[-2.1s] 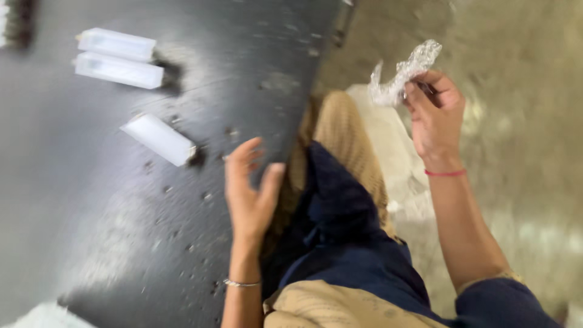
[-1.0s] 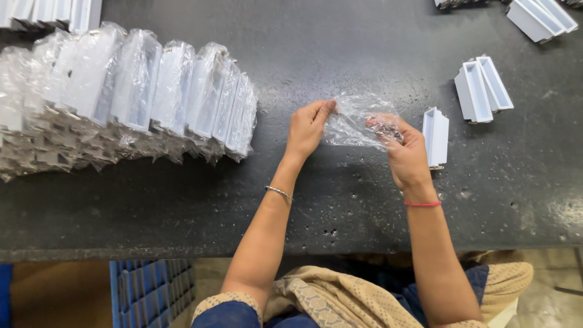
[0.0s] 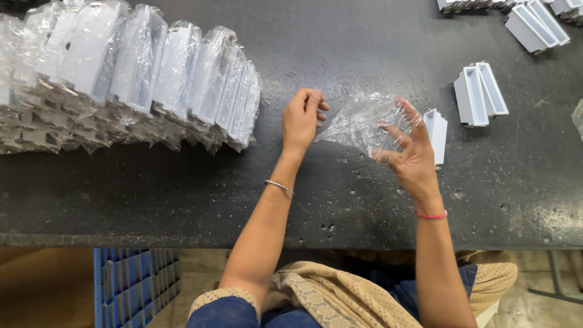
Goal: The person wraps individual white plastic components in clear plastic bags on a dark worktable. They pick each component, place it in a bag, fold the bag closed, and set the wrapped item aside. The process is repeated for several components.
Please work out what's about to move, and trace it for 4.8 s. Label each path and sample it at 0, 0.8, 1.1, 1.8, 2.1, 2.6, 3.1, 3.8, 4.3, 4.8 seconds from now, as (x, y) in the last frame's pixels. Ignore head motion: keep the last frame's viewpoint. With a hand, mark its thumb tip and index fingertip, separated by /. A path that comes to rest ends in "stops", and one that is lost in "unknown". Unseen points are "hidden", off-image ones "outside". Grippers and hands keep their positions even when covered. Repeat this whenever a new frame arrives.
clear plastic bag: (366, 124) (359, 133) (327, 129) (330, 137) (325, 131) (331, 115) (350, 125) (354, 132) (355, 144) (370, 161)
white plastic component: (435, 137) (435, 137) (428, 142) (424, 143) (420, 153) (415, 155) (383, 162) (350, 128) (345, 138) (352, 163)
left hand: (320, 90)/(325, 99) (334, 113)/(332, 118) (302, 101)/(295, 102) (376, 169)/(354, 138) (350, 160)/(352, 139) (354, 135)/(353, 128) (372, 147)/(378, 138) (391, 155)/(397, 144) (382, 144)/(392, 125) (359, 153)/(369, 138)
right hand: (374, 153)/(400, 103) (372, 175)/(394, 127) (409, 162)/(437, 138) (426, 164)/(439, 147) (442, 167)/(447, 153) (424, 171)/(427, 163) (404, 168)/(394, 164) (368, 177)/(366, 158) (366, 175)/(366, 169) (382, 180)/(381, 180)

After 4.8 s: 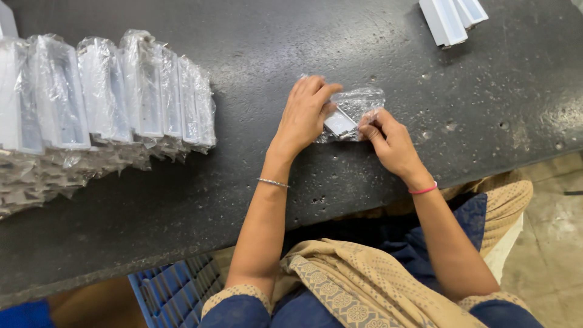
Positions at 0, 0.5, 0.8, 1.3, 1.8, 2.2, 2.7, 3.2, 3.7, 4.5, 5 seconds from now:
clear plastic bag: (348, 111) (347, 120) (336, 128) (317, 106) (303, 71) (329, 88) (334, 55) (316, 79) (318, 75) (332, 75) (313, 73)
white plastic component: (335, 118) (337, 126) (329, 131) (314, 110) (313, 75) (334, 85) (337, 58) (317, 84) (317, 80) (331, 73) (312, 82)
left hand: (333, 106)/(339, 87) (342, 113)/(324, 82) (338, 106)/(321, 106) (314, 74)/(301, 82) (249, 44)/(245, 53) (307, 63)/(300, 46) (308, 70)/(292, 51) (304, 61)/(300, 62) (317, 69)/(313, 60) (326, 80)/(313, 63) (311, 73)/(298, 67)
right hand: (366, 127)/(365, 127) (416, 107)/(418, 107) (388, 127)/(386, 121) (345, 95)/(343, 75) (328, 47)/(317, 47) (336, 57)/(323, 57) (358, 34)/(345, 36) (331, 57)/(319, 53) (329, 66)/(316, 56) (341, 47)/(340, 44) (329, 77)/(326, 54)

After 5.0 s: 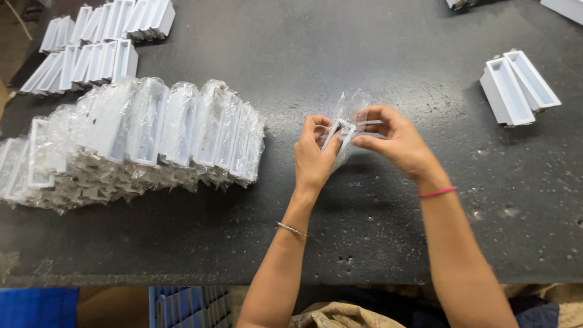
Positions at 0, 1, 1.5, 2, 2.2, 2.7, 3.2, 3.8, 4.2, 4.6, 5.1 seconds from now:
clear plastic bag: (343, 132) (344, 132) (351, 134) (355, 136) (351, 136) (354, 139) (344, 134) (355, 138) (360, 140) (360, 131) (346, 123)
white plastic component: (339, 141) (342, 140) (347, 140) (354, 139) (350, 139) (352, 140) (344, 135) (355, 138) (360, 141) (360, 131) (346, 123)
left hand: (341, 132)/(328, 124) (351, 138)/(335, 115) (355, 138)/(357, 122) (348, 139)/(358, 124) (345, 138)/(355, 124) (356, 141)/(366, 130) (343, 129)/(349, 117) (350, 138)/(352, 124) (351, 140)/(351, 121) (358, 138)/(349, 119) (348, 144)/(339, 101)
right hand: (359, 138)/(360, 116) (361, 131)/(351, 116) (365, 125)/(360, 119) (364, 129)/(353, 114) (365, 128)/(350, 112) (369, 120)/(367, 121) (359, 124)/(356, 120) (363, 134)/(358, 116) (368, 133)/(361, 125) (368, 135)/(366, 122) (383, 115)/(376, 109)

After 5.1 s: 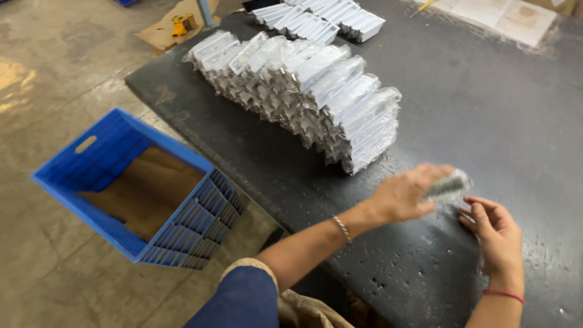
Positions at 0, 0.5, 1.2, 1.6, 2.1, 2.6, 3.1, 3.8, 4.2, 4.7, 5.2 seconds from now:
clear plastic bag: (445, 187) (255, 11) hidden hidden hidden hidden hidden hidden hidden hidden hidden
white plastic component: (445, 187) (255, 11) hidden hidden hidden hidden hidden hidden hidden hidden hidden
left hand: (433, 202)/(456, 168) (264, 23)/outside unknown
right hand: (474, 207)/(470, 200) (462, 207)/(461, 204) (456, 205)/(456, 203) outside outside outside outside outside outside outside outside

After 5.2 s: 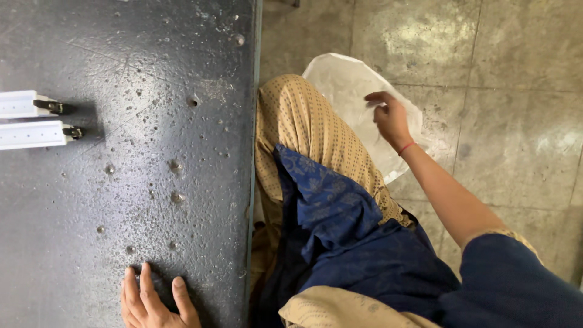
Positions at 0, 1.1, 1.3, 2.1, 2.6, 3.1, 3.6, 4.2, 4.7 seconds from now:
large white sack: (366, 109) (369, 123) (372, 116) (375, 140) (375, 140) (375, 140) (368, 100) (372, 133) (372, 133)
left hand: (179, 276)/(145, 269) (176, 277)/(143, 268) (174, 274)/(141, 267) (181, 290)/(145, 282) (171, 301)/(137, 295) (167, 288)/(138, 283) (169, 287)/(140, 281) (166, 287)/(137, 282) (164, 288)/(136, 284)
right hand: (374, 112)/(365, 101) (360, 90)/(361, 82) (384, 72)/(379, 66) (354, 63)/(343, 6) (366, 157)/(361, 153) (348, 130)/(352, 116) (357, 62)/(364, 43) (367, 102)/(360, 97) (392, 118)/(391, 108)

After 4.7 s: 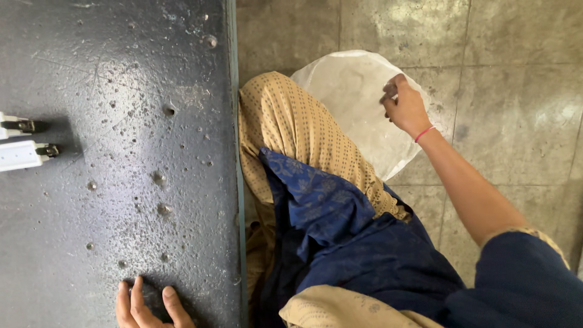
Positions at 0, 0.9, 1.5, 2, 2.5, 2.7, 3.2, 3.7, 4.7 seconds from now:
clear plastic bag: hidden hidden hidden (364, 101) (137, 164) (60, 295) outside (43, 324) outside
left hand: (166, 287)/(138, 285) (164, 286)/(137, 282) (164, 286)/(135, 282) (162, 282)/(136, 281) (123, 289)/(91, 285) (92, 326)/(36, 321) outside outside outside
right hand: (386, 100)/(385, 90) (333, 102)/(323, 89) (348, 107)/(358, 97) (372, 103)/(362, 95) (130, 135)/(81, 104) outside outside/(0, 260) (33, 262)/(36, 257) (39, 274)/(19, 275)

